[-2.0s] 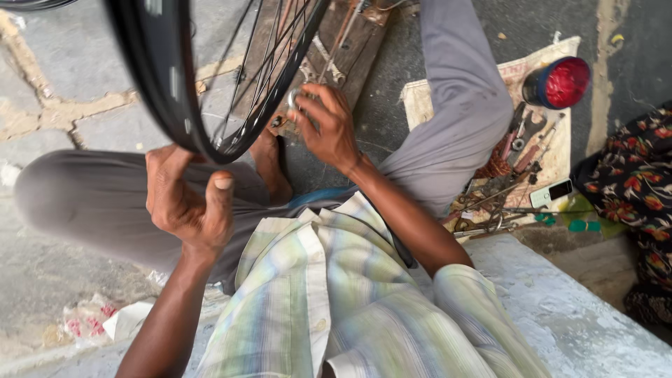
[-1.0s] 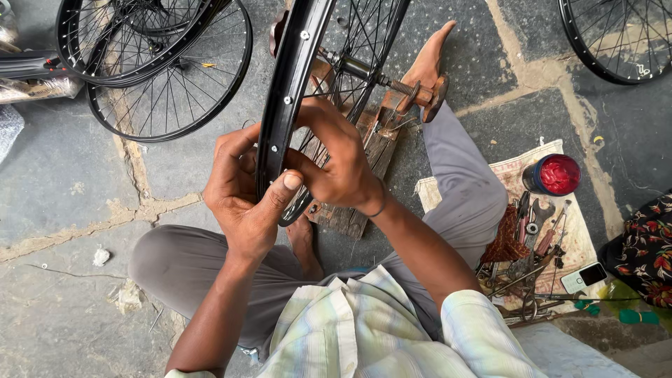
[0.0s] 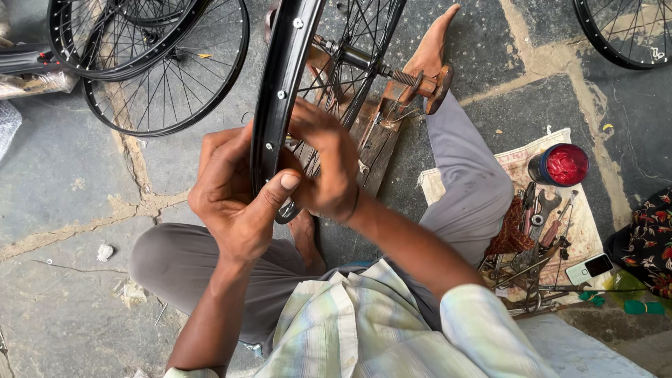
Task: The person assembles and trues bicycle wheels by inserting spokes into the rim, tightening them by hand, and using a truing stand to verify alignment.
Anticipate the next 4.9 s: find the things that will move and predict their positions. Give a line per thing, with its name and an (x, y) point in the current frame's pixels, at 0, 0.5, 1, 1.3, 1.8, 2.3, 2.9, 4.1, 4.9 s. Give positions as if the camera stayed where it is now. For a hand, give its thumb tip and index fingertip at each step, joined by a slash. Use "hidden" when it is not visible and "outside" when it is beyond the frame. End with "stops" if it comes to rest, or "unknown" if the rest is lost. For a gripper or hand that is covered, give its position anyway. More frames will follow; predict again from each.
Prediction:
black spoked bicycle wheel: (326, 73) (311, 101) (266, 139) (264, 147) (268, 153) (262, 151) (261, 149) (255, 136) (267, 144)
small round silver spoke wrench: hidden hidden (359, 126) (347, 172) hidden hidden hidden hidden hidden
left hand: (292, 174)/(259, 124) (302, 116)/(260, 46) (197, 197)/(222, 167) (218, 190)/(229, 183) (266, 196)/(271, 199) (282, 196)/(281, 198) (292, 199)/(285, 193) (227, 188)/(187, 153) (296, 197)/(281, 183)
right hand: (276, 141)/(292, 119) (298, 115)/(302, 73) (353, 139)/(354, 138) (332, 167)/(349, 179) (324, 158)/(347, 174) stops

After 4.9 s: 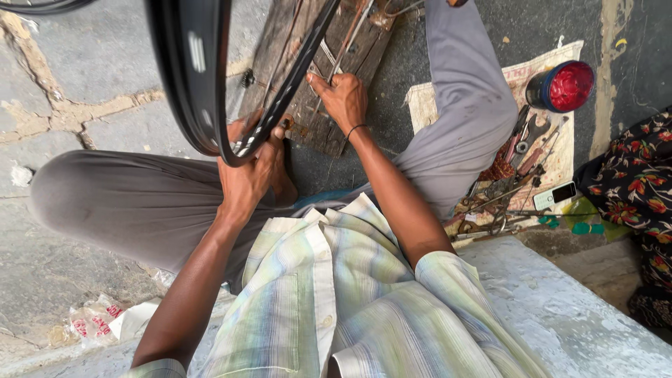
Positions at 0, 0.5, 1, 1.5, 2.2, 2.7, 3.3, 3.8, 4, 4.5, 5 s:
black spoked bicycle wheel: (236, 58) (243, 43) outside outside (231, 36) (230, 56) (222, 58) (225, 55) (226, 51) (256, 51) (221, 55)
left hand: (278, 133)/(258, 113) (257, 151)/(230, 122) (268, 126)/(211, 54) (269, 127)/(236, 54) (206, 102)/(219, 91) (271, 132)/(274, 135) (286, 134)/(265, 113) (283, 129)/(265, 111) (275, 133)/(262, 120) (257, 124)/(168, 58) (271, 145)/(257, 135)
right hand: (308, 79)/(339, 100) (290, 122)/(297, 103) (262, 99)/(245, 37) (247, 100)/(261, 50) (345, 83)/(353, 97) (310, 78)/(341, 100) stops

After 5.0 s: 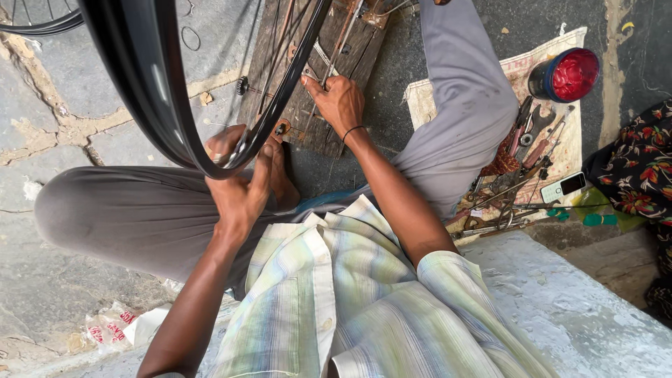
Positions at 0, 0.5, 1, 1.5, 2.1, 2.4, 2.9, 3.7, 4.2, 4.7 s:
black spoked bicycle wheel: (205, 63) (228, 56) outside outside outside outside outside (253, 77) (237, 81) (241, 80)
left hand: (262, 150)/(246, 141) (259, 150)/(245, 137) (245, 145)/(207, 110) (261, 114)/(192, 40) (273, 134)/(235, 46) (271, 124)/(218, 26) (276, 98)/outside (216, 140)/(222, 137) (279, 147)/(271, 141) (282, 147)/(263, 131)
right hand: (304, 81)/(334, 102) (307, 85)/(334, 104) (242, 135)/(221, 111) (236, 75)/(217, 16) (245, 111)/(259, 54) (248, 72)/outside (223, 60)/outside (311, 95)/(342, 112) stops

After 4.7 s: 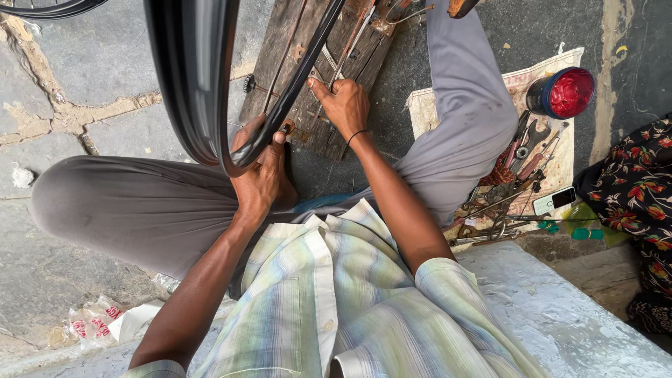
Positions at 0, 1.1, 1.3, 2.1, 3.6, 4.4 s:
black spoked bicycle wheel: (242, 63) (239, 59) (234, 61) (274, 29) outside outside
left hand: (280, 135)/(261, 118) (244, 151)/(232, 151) (271, 152)/(268, 140) (261, 154)/(224, 119) (264, 17)/(267, 33) (272, 65)/(275, 61)
right hand: (308, 84)/(339, 106) (310, 85)/(339, 106) (309, 85)/(338, 105) (254, 149)/(234, 120) (365, 104)/(369, 109) (360, 96)/(363, 106)

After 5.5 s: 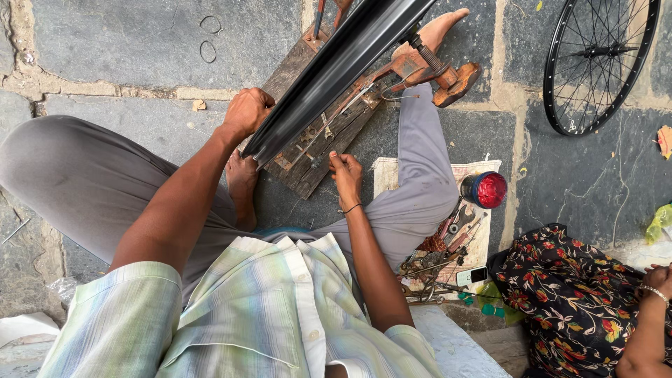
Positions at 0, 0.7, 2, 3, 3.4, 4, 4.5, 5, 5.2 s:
black spoked bicycle wheel: (341, 68) (338, 70) (340, 69) (280, 85) (279, 90) (280, 93) (284, 91) (359, 83) (344, 84)
small round silver spoke wrench: hidden hidden (339, 149) (309, 122) (312, 126) stops
left hand: (281, 104)/(272, 117) (287, 102)/(273, 118) (285, 104)/(274, 113) (145, 60)/(180, 70) (253, 162)/(257, 157) (274, 161)/(262, 139) (266, 159)/(263, 141) (341, 103)/(340, 28) (331, 108)/(326, 40)
right hand: (333, 153)/(332, 160) (335, 152)/(333, 160) (332, 152)/(338, 152) (304, 135)/(309, 128) (309, 134)/(312, 127) stops

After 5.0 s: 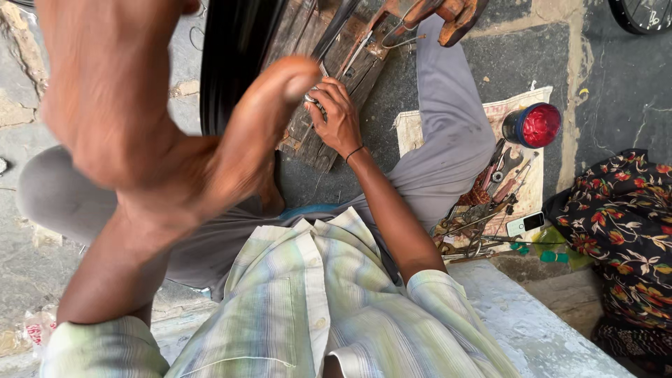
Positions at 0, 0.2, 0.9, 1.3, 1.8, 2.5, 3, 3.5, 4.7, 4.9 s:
black spoked bicycle wheel: (268, 47) (265, 51) (266, 67) (263, 65) outside outside outside (258, 71) (230, 87) (231, 87)
small round silver spoke wrench: (311, 96) (310, 94) (312, 94) (297, 121) hidden hidden (431, 24) hidden hidden hidden
left hand: (262, 79)/outside (263, 85)/outside (274, 141)/(264, 122) (250, 169)/(225, 145) (293, 130)/(232, 54) (318, 117)/(268, 24) (329, 93)/outside (196, 145)/(208, 152) (265, 150)/(261, 149) (270, 150)/(265, 150)
right hand: (310, 103)/(312, 95) (309, 104)/(311, 94) (311, 104)/(313, 95) (296, 135)/(299, 119) (294, 90)/(285, 43) (301, 113)/(333, 52) (413, 64)/(411, 40) (313, 123)/(334, 144) (312, 98)/(336, 121) (313, 100)/(337, 123)

